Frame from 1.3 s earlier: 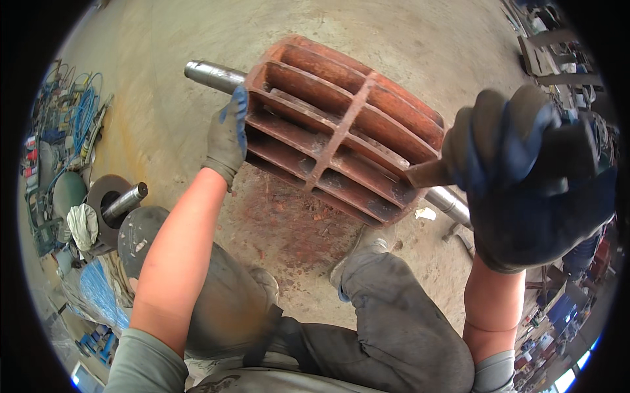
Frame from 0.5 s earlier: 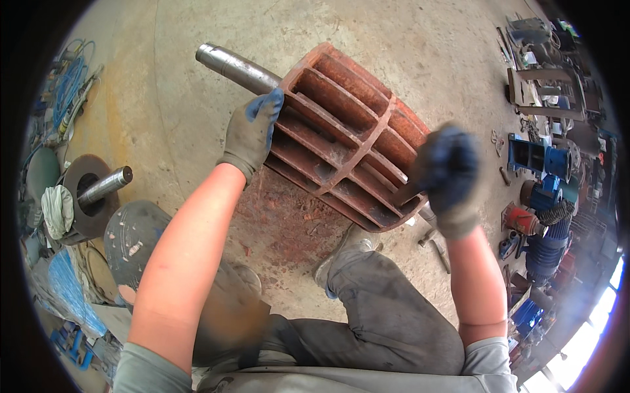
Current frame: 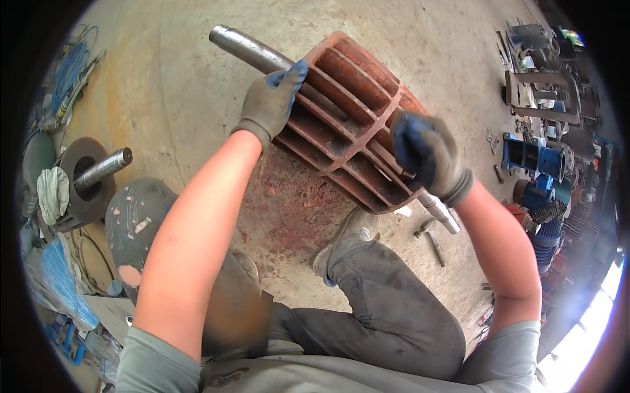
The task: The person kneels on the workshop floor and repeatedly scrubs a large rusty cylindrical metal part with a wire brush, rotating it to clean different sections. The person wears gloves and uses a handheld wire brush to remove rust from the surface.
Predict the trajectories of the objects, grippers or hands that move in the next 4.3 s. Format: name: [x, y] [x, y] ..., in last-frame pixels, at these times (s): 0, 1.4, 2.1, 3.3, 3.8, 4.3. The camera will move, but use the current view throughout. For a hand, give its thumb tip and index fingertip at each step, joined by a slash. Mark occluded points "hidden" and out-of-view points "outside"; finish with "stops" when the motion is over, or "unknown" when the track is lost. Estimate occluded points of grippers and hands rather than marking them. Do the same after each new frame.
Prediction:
flat steel chisel: [408, 172] [396, 176] [408, 154] [406, 186] [405, 203] [418, 187]
left hand: [302, 67]/[297, 84] [318, 61]/[301, 93] stops
right hand: [427, 124]/[412, 151] [388, 119]/[388, 151] [432, 80]/[411, 114] [460, 207]/[432, 211] [435, 273]/[428, 256] [463, 216]/[454, 197]

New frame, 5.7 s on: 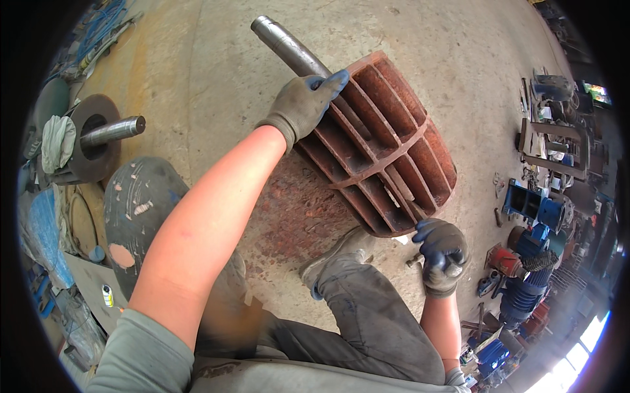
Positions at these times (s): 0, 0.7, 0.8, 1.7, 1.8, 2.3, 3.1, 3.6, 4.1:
flat steel chisel: [422, 220] [420, 219] [428, 233] [444, 210] [456, 200] [458, 213] [470, 227] [456, 224] [444, 221]
left hand: [348, 74]/[315, 103] [347, 78]/[324, 104] [348, 77]/[325, 104] [334, 75]/[325, 92] [330, 74]/[327, 91] [308, 80]/[311, 84] [300, 88]/[306, 94] [304, 88]/[305, 92] [303, 94]/[305, 91]
right hand: [438, 260]/[437, 257] [422, 258]/[426, 252] [425, 280]/[429, 264] [486, 183]/[473, 184] [466, 176]/[456, 179] [506, 198]/[482, 193] [513, 194]/[487, 202] [480, 179]/[457, 189] [488, 195]/[463, 203]

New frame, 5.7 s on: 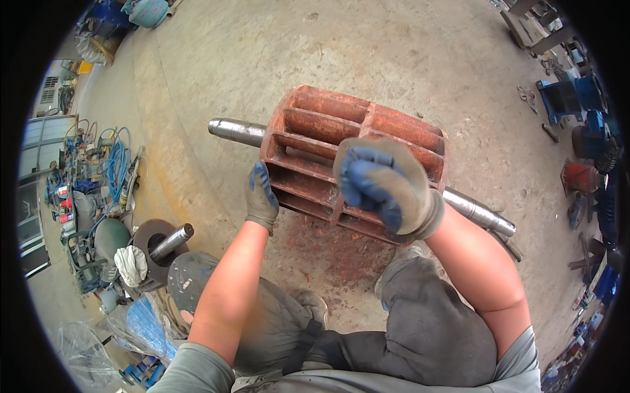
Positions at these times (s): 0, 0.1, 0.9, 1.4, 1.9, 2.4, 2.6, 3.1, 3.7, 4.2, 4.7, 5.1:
flat steel chisel: hidden [358, 189] hidden hidden [365, 186] hidden hidden hidden [338, 197] [354, 195] [369, 194] [396, 205]
left hand: [259, 163]/[274, 159] [257, 165]/[269, 157] [261, 154]/[277, 154] [264, 156]/[278, 154] [262, 154]/[279, 154] [263, 153]/[278, 153] [269, 148]/[282, 152] [266, 147]/[280, 157] [266, 148]/[280, 147] stops
right hand: [367, 162]/[358, 188] [396, 134]/[372, 171] [321, 169]/[330, 193] [338, 167]/[342, 192] [434, 145]/[399, 183] [343, 183]/[342, 202] [344, 176]/[346, 193] [352, 186]/[351, 205] [370, 174]/[361, 193] [363, 172]/[362, 194] [416, 142]/[394, 160] [404, 195]/[415, 175]

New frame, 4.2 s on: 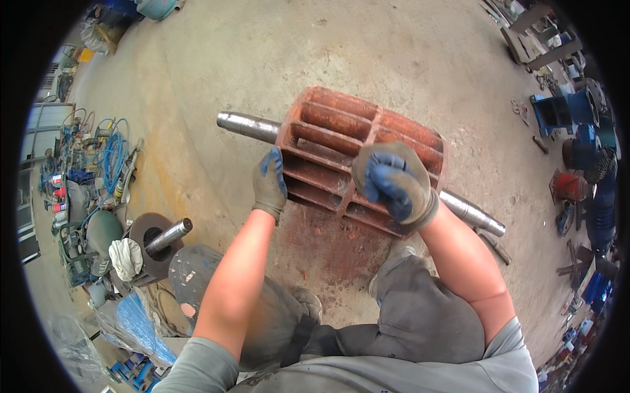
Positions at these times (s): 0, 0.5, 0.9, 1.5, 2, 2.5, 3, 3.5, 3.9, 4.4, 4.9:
flat steel chisel: [369, 191] [381, 191] [406, 202] [392, 207] [430, 219] [395, 207] [412, 220] [409, 211] [412, 218] [396, 217] [387, 204]
right hand: [380, 170]/[374, 191] [426, 146]/[405, 161] [416, 192]/[423, 176] [486, 204]/[446, 222] [514, 220]/[479, 237] [488, 201]/[451, 216] [485, 228]/[444, 234] [493, 204]/[459, 215] [483, 227]/[450, 234] [469, 219]/[434, 229] [461, 200]/[426, 215]

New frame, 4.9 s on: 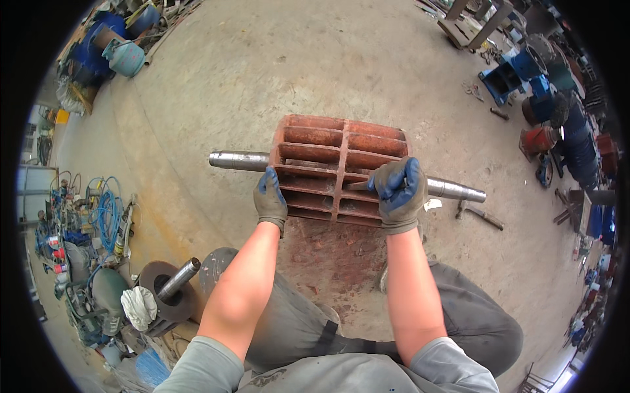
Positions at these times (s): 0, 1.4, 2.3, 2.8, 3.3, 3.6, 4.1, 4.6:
rusty finned metal rotor with shaft: [342, 171] [334, 144] [337, 141] [343, 135] stops
flat steel chisel: [368, 186] [480, 107] [377, 82] [375, 94] [372, 95] [373, 107] [373, 106] [378, 115]
left hand: [268, 166]/[277, 168] [279, 103]/[275, 129] [284, 92]/[277, 126] [294, 93]/[298, 118] [298, 91]/[300, 123] [297, 92]/[298, 124] [300, 92]/[298, 124] [296, 95]/[295, 130]
right hand: [423, 165]/[400, 186] [496, 46]/[483, 75] [353, 28]/[358, 52] [341, 79]/[359, 91] [347, 75]/[362, 84] [354, 81]/[368, 90] [357, 73]/[368, 83] [363, 92]/[376, 102]

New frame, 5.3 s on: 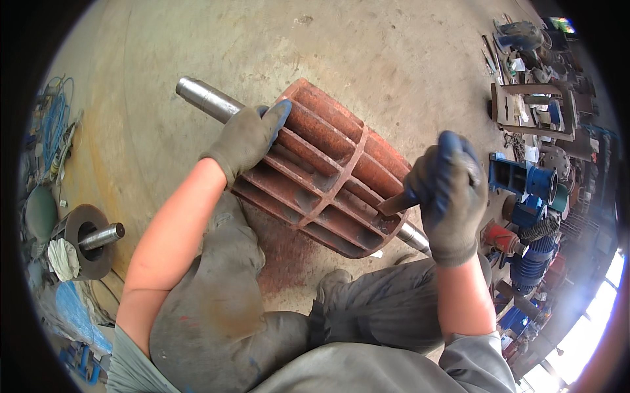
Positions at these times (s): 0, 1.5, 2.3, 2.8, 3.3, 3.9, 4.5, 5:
flat steel chisel: [406, 200] [400, 220] [412, 215] [401, 219] [390, 229] [393, 225] [402, 228] [429, 222]
left hand: [289, 101]/[270, 131] [280, 105]/[267, 129] [275, 106]/[261, 129] [279, 107]/[263, 135] [284, 111]/[271, 133] [282, 113]/[272, 136] [269, 123]/[262, 125] [264, 126]/[261, 127]
right hand: [451, 140]/[430, 168] [449, 165]/[431, 190] [475, 170]/[435, 194] [463, 204]/[423, 220] [467, 244]/[425, 256] [461, 176]/[435, 204] [468, 181]/[444, 209] [495, 185]/[471, 214]

